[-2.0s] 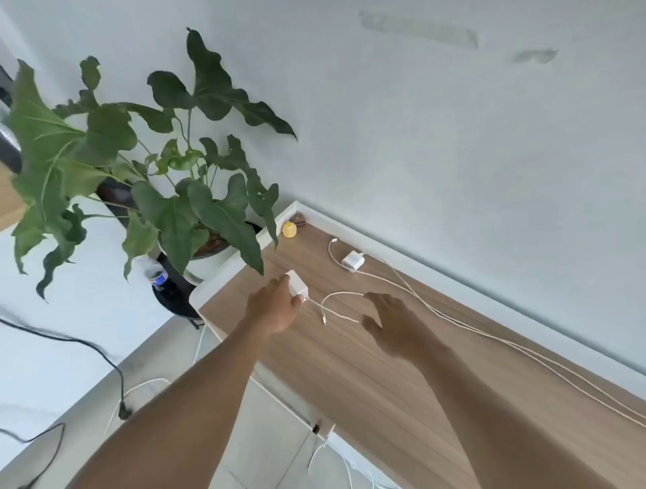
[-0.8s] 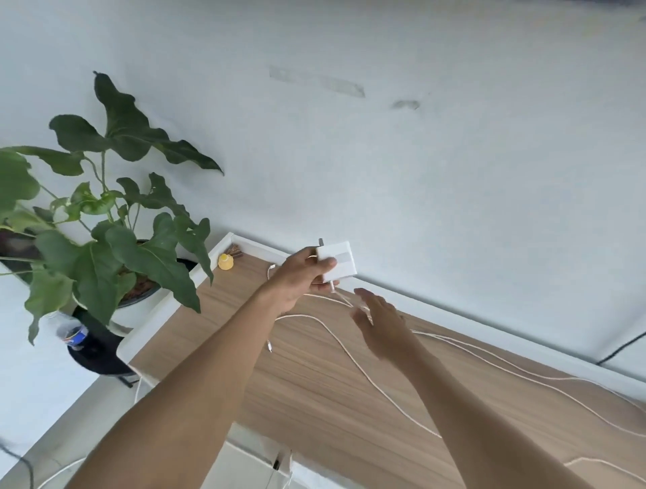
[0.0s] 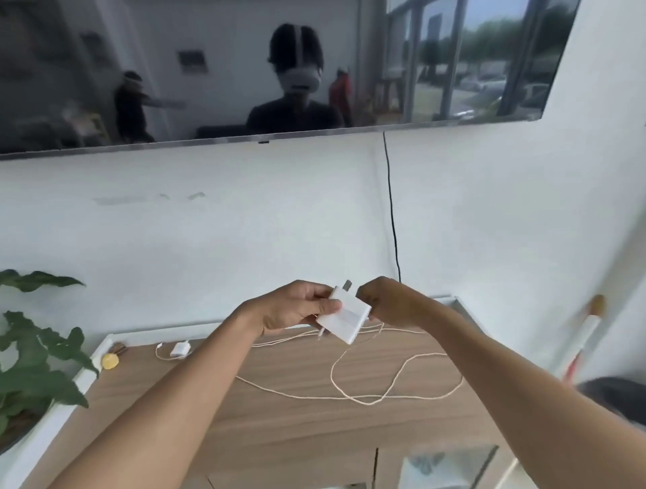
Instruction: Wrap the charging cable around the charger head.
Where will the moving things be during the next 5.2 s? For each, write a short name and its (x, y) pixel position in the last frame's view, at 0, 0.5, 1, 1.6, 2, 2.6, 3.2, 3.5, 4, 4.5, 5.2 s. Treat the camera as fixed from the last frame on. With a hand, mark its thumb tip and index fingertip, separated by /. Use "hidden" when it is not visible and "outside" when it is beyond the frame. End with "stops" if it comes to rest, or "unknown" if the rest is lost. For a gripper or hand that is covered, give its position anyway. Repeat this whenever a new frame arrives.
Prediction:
large white charger with attached cable: (344, 315) (390, 343) (379, 298) (379, 284) (388, 288) (389, 338) (360, 322) (362, 316) (357, 310) (367, 298) (359, 307)
left hand: (338, 305)/(347, 309) (389, 336)/(392, 331) (379, 291)/(374, 294) (372, 276)/(371, 286) (378, 279)/(387, 286) (384, 324)/(392, 322) (356, 311)/(362, 314) (357, 307)/(360, 308) (361, 297)/(363, 298) (360, 288)/(361, 291) (346, 298)/(358, 299)
right hand: (376, 308)/(367, 320) (407, 310)/(409, 321) (395, 283)/(381, 285) (384, 310)/(376, 303) (388, 323)/(387, 322) (403, 335)/(411, 346) (375, 293)/(380, 315) (373, 290)/(379, 307) (369, 300)/(359, 297) (375, 322)/(371, 326) (356, 340)/(357, 345)

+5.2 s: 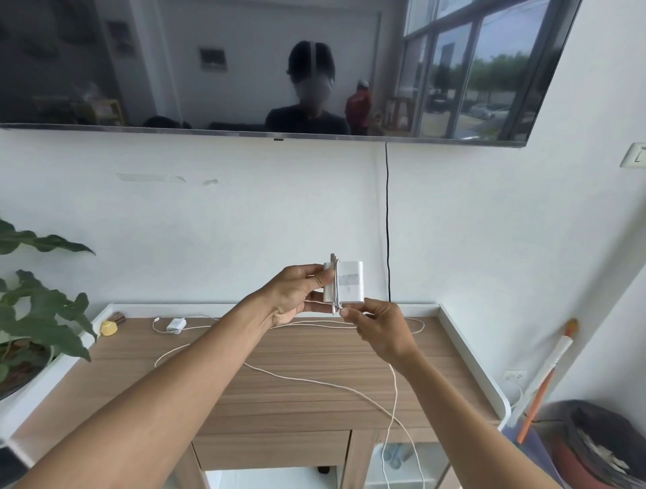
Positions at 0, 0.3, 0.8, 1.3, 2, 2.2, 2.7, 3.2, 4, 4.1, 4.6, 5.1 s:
large white charger with attached cable: (344, 282) (333, 299) (329, 316) (325, 300) (322, 281) (326, 281) (335, 280) (336, 313) (319, 294) (316, 288) (314, 271) (325, 271)
left hand: (334, 273)/(344, 276) (328, 283)/(336, 291) (322, 302)/(331, 312) (321, 289)/(322, 294) (316, 272)/(317, 280) (320, 273)/(321, 281) (325, 270)/(332, 279) (330, 301)/(334, 300) (318, 281)/(314, 285) (313, 276)/(313, 283) (307, 260)/(309, 270) (314, 261)/(318, 271)
right hand: (339, 310)/(340, 314) (347, 310)/(354, 321) (338, 297)/(340, 312) (336, 279)/(341, 298) (336, 306)/(331, 308) (335, 308)/(331, 311) (338, 310)/(339, 314) (349, 305)/(352, 319) (333, 281)/(337, 300) (329, 284)/(326, 292) (334, 301)/(325, 288) (338, 302)/(329, 297)

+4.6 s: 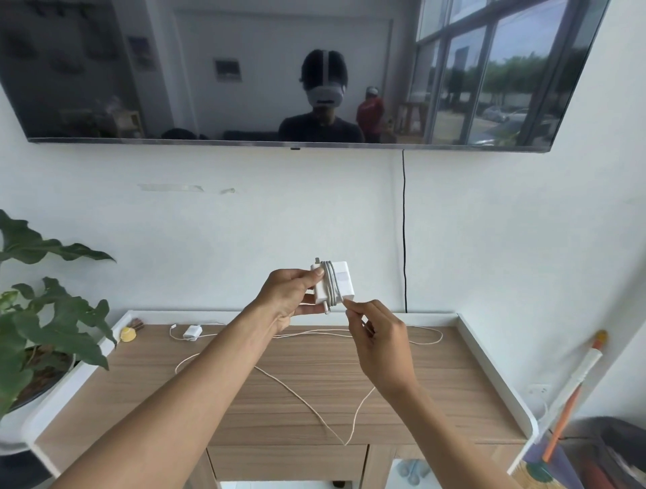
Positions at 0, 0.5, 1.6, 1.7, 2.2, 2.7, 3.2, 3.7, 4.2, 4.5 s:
large white charger with attached cable: (333, 282) (344, 282) (337, 335) (335, 343) (314, 298) (306, 253) (305, 247) (322, 264) (328, 267) (333, 281)
left hand: (325, 271)/(328, 282) (333, 272)/(337, 283) (332, 320)/(340, 322) (331, 326)/(339, 326) (310, 284)/(309, 280) (296, 243)/(300, 249) (292, 238)/(300, 246) (308, 248)/(319, 260) (315, 252)/(325, 264) (322, 265)/(333, 270)
right hand: (354, 314)/(345, 301) (359, 315)/(349, 310) (358, 333)/(369, 341) (360, 332)/(371, 342) (336, 274)/(346, 289) (325, 259)/(311, 256) (331, 291)/(318, 280) (338, 286)/(345, 306) (340, 291)/(353, 312) (345, 291)/(351, 304)

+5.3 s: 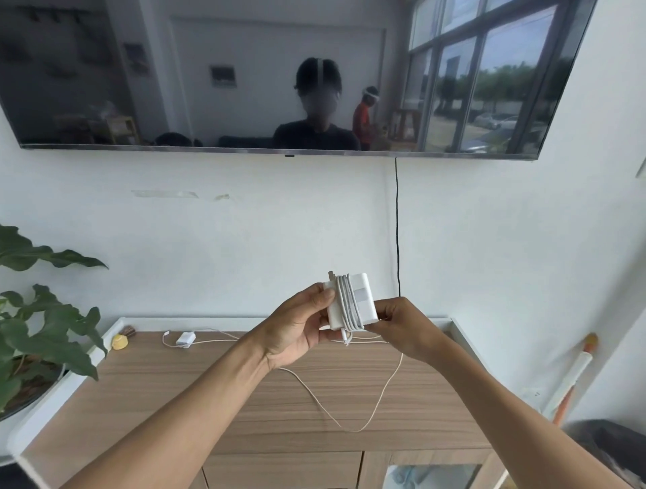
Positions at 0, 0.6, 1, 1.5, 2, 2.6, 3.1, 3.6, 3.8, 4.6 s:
large white charger with attached cable: (350, 301) (349, 331) (335, 334) (325, 287) (325, 282) (320, 277) (316, 276) (298, 319) (293, 305) (290, 263)
left hand: (341, 292)/(352, 294) (344, 316)/(346, 314) (331, 318)/(331, 314) (315, 274)/(317, 278) (314, 270)/(315, 274) (307, 268)/(315, 277) (302, 263)/(316, 270) (294, 300)/(300, 297) (286, 289)/(288, 290) (278, 250)/(286, 262)
right hand: (353, 321)/(357, 330) (366, 316)/(377, 331) (354, 312)/(353, 323) (345, 283)/(331, 279) (339, 290)/(328, 277) (338, 300)/(329, 291) (327, 301)/(333, 319) (317, 291)/(322, 305) (317, 275)/(314, 291) (312, 295)/(303, 294)

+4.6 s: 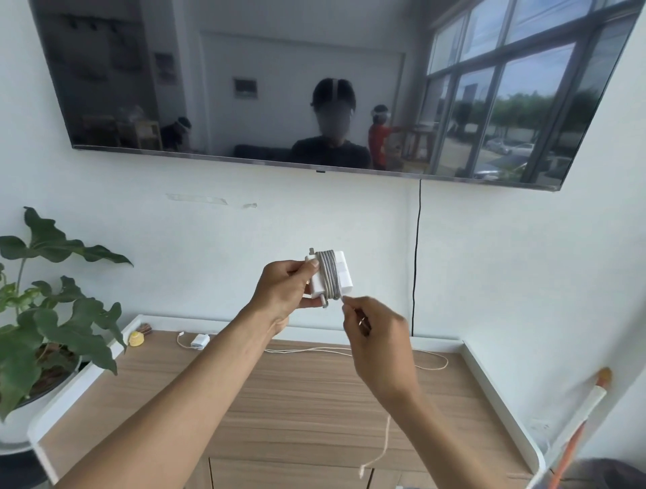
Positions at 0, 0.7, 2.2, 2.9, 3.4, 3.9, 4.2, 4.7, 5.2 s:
large white charger with attached cable: (329, 274) (357, 296) (349, 301) (363, 339) (363, 341) (349, 301) (350, 297) (366, 321) (359, 351)
left hand: (317, 261)/(324, 272) (349, 277)/(358, 288) (336, 284)/(342, 300) (355, 322)/(361, 324) (358, 323)/(359, 322) (337, 288)/(342, 299) (334, 286)/(342, 299) (355, 302)/(365, 320) (351, 333)/(353, 332)
right hand: (350, 306)/(342, 305) (364, 318)/(374, 342) (365, 336)/(358, 332) (381, 326)/(384, 341) (387, 326)/(394, 337) (374, 320)/(363, 320) (373, 331)/(364, 328) (380, 333)/(378, 349) (381, 326)/(391, 350)

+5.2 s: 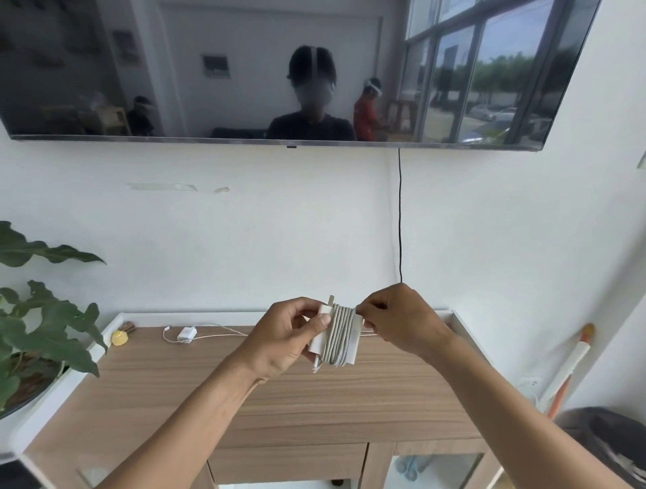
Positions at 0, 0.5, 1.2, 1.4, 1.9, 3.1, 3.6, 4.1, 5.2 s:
large white charger with attached cable: (337, 335) (331, 333) (332, 347) (334, 348) (327, 340) (326, 343) (325, 343) (328, 339) (331, 331)
left hand: (328, 317)/(331, 315) (321, 318)/(327, 280) (318, 334)/(341, 318) (321, 336)/(343, 319) (312, 331)/(330, 311) (313, 333)/(327, 313) (313, 336)/(325, 315) (316, 337)/(325, 311) (320, 328)/(330, 306)
right hand: (360, 306)/(370, 331) (350, 309)/(337, 315) (355, 335)/(339, 335) (356, 333)/(346, 331) (353, 323)/(352, 337) (348, 314)/(340, 330) (345, 327)/(338, 333) (331, 344)/(333, 329) (334, 339)/(341, 332)

